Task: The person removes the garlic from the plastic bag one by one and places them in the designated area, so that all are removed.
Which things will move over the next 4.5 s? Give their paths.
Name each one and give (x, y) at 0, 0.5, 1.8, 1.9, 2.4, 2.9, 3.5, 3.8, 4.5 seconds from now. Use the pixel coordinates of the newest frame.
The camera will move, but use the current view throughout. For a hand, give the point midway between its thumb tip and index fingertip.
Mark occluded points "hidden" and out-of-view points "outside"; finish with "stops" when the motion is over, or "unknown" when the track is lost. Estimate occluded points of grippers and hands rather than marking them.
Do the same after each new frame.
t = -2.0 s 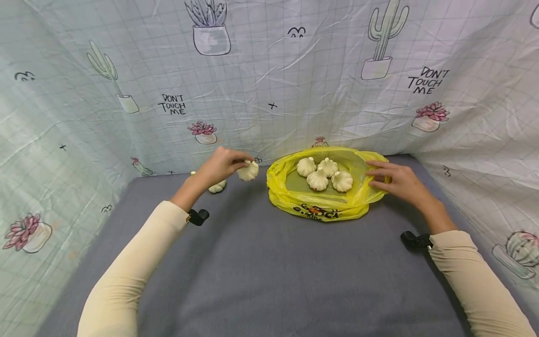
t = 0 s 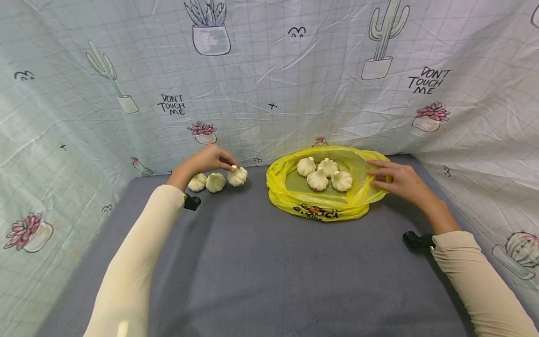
left hand: (235, 169) (234, 171) (231, 173) (231, 172) (231, 172) (235, 171) (255, 165) (269, 165) (301, 170)

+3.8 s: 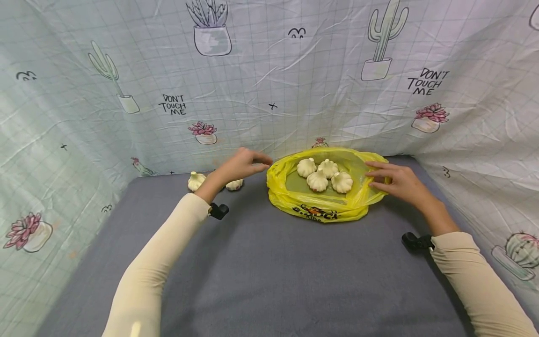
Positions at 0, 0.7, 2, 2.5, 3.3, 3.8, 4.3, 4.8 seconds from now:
white garlic bulb: (318, 182) (318, 182) (318, 182) (318, 182) (317, 182) (305, 176) (291, 176) (283, 182)
left hand: (269, 165) (301, 171) (318, 172) (323, 171) (324, 173) (308, 167) (295, 167) (286, 171)
right hand: (368, 182) (368, 183) (362, 172) stops

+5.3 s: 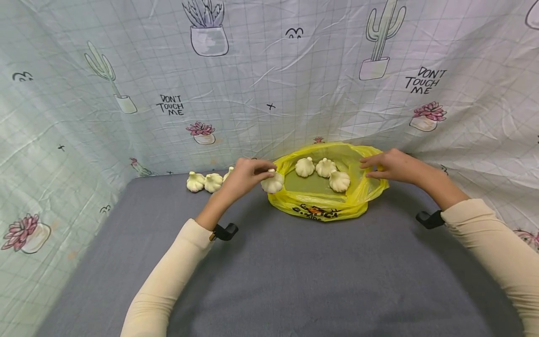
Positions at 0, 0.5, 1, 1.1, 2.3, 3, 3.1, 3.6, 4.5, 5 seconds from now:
white garlic bulb: (272, 183) (264, 182) (260, 182) (258, 181) (235, 183) (227, 186) (224, 185) (216, 184) (199, 187) (193, 193)
left hand: (275, 172) (266, 171) (259, 171) (258, 170) (235, 172) (227, 173) (225, 173) (217, 172) (198, 175) (191, 183)

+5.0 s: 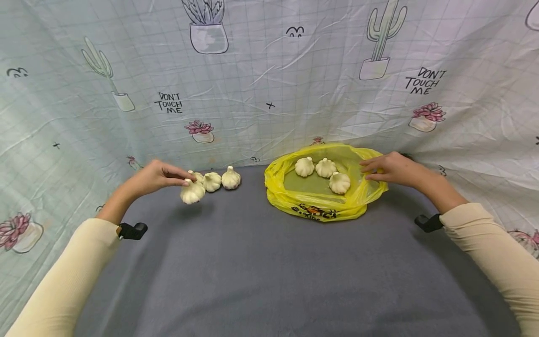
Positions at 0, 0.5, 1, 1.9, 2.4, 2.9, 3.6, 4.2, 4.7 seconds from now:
left hand: (189, 182) (189, 190) (187, 189) (186, 186) (189, 178) (214, 177) (252, 179) (295, 177) (320, 177)

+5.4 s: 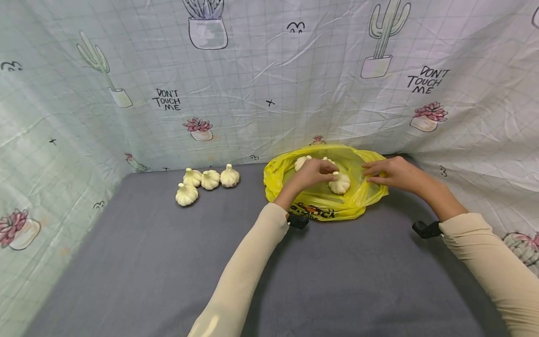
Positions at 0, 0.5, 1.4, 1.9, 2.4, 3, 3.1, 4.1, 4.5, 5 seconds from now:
white garlic bulb: (339, 183) (339, 184) (343, 187) (340, 186) (333, 179) (312, 180) (308, 179) (271, 182) (260, 182) (249, 181)
left hand: (338, 174) (342, 176) (344, 176) (340, 174) (334, 168) (312, 168) (308, 168) (269, 171) (260, 172) (249, 172)

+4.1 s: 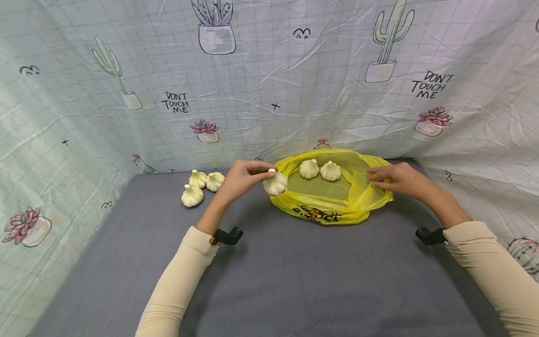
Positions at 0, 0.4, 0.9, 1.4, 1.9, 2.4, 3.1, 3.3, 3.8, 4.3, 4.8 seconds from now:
white garlic bulb: (275, 183) (265, 183) (254, 182) (250, 183) (244, 183) (239, 184) (234, 186) (230, 187) (226, 188) (224, 189) (219, 188)
left hand: (274, 173) (265, 173) (254, 173) (249, 173) (244, 173) (240, 174) (234, 176) (231, 177) (227, 178) (224, 179) (219, 179)

